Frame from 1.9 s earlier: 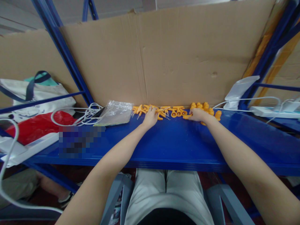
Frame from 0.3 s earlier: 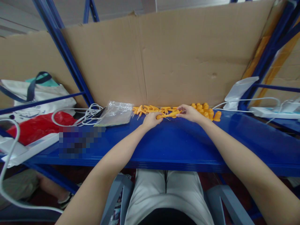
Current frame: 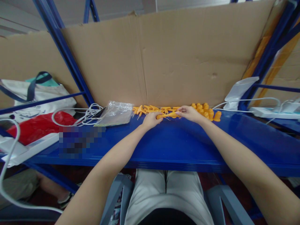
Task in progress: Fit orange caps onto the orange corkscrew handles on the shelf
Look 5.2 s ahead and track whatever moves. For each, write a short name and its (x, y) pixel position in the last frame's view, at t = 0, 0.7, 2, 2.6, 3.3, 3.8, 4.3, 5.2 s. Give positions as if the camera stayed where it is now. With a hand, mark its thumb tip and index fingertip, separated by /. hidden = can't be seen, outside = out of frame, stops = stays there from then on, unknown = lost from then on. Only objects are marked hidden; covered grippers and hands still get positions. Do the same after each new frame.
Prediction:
orange corkscrew handle: (160, 116) (160, 116) (160, 116) (159, 116) (160, 115) (161, 113) (175, 102) hidden
orange cap: (173, 114) (174, 115) (173, 114) (173, 114) (174, 114) (174, 112) (187, 104) hidden
left hand: (162, 118)/(163, 114) (161, 118)/(163, 114) (163, 117)/(160, 116) (164, 117)/(160, 117) (163, 117)/(160, 113) (163, 115)/(160, 110) (160, 116)/(160, 108) (161, 118)/(161, 116)
right hand: (174, 113)/(176, 113) (174, 113)/(176, 116) (174, 115)/(175, 115) (172, 116)/(175, 114) (173, 109)/(179, 118) (173, 108)/(178, 115) (183, 105)/(187, 102) (179, 116)/(177, 112)

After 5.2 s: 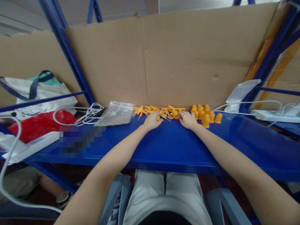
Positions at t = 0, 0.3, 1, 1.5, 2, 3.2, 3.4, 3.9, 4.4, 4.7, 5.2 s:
orange cap: hidden hidden hidden hidden (198, 106) (186, 121) (184, 119) (180, 117) (179, 119) (180, 117) (181, 116)
left hand: (161, 119)/(162, 116) (160, 119)/(161, 118) (155, 121)/(159, 119) (155, 121)/(159, 118) (156, 120)/(159, 118) (160, 120)/(160, 121) (160, 120)/(159, 118) (160, 122)/(161, 124) (160, 122)/(160, 124) (161, 121)/(161, 122) (162, 121)/(162, 121)
right hand: (180, 117)/(178, 113) (181, 116)/(178, 114) (180, 120)/(176, 118) (181, 119)/(176, 118) (198, 106)/(194, 105) (183, 121)/(186, 122) (182, 122)/(184, 124) (181, 118)/(179, 115) (181, 120)/(177, 117) (182, 119)/(180, 115) (184, 118)/(180, 115)

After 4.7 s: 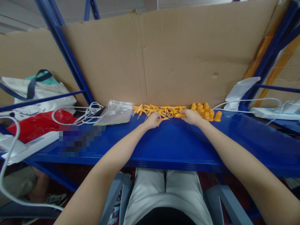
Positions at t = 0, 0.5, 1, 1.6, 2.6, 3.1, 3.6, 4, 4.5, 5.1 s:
orange cap: (180, 116) (181, 115) (179, 115) (175, 115) (176, 116) (175, 116) stops
left hand: (161, 120)/(161, 121) (161, 119)/(161, 119) (162, 119)/(162, 120) (161, 116)/(162, 115) (161, 118)/(163, 112) stops
right hand: (182, 117)/(179, 114) (183, 116)/(179, 113) (181, 116)/(177, 114) (175, 117)/(171, 114) (177, 118)/(173, 114) (176, 117)/(172, 113) (174, 118)/(173, 112) (173, 112)/(176, 117) (175, 111)/(177, 117) (175, 109)/(178, 119)

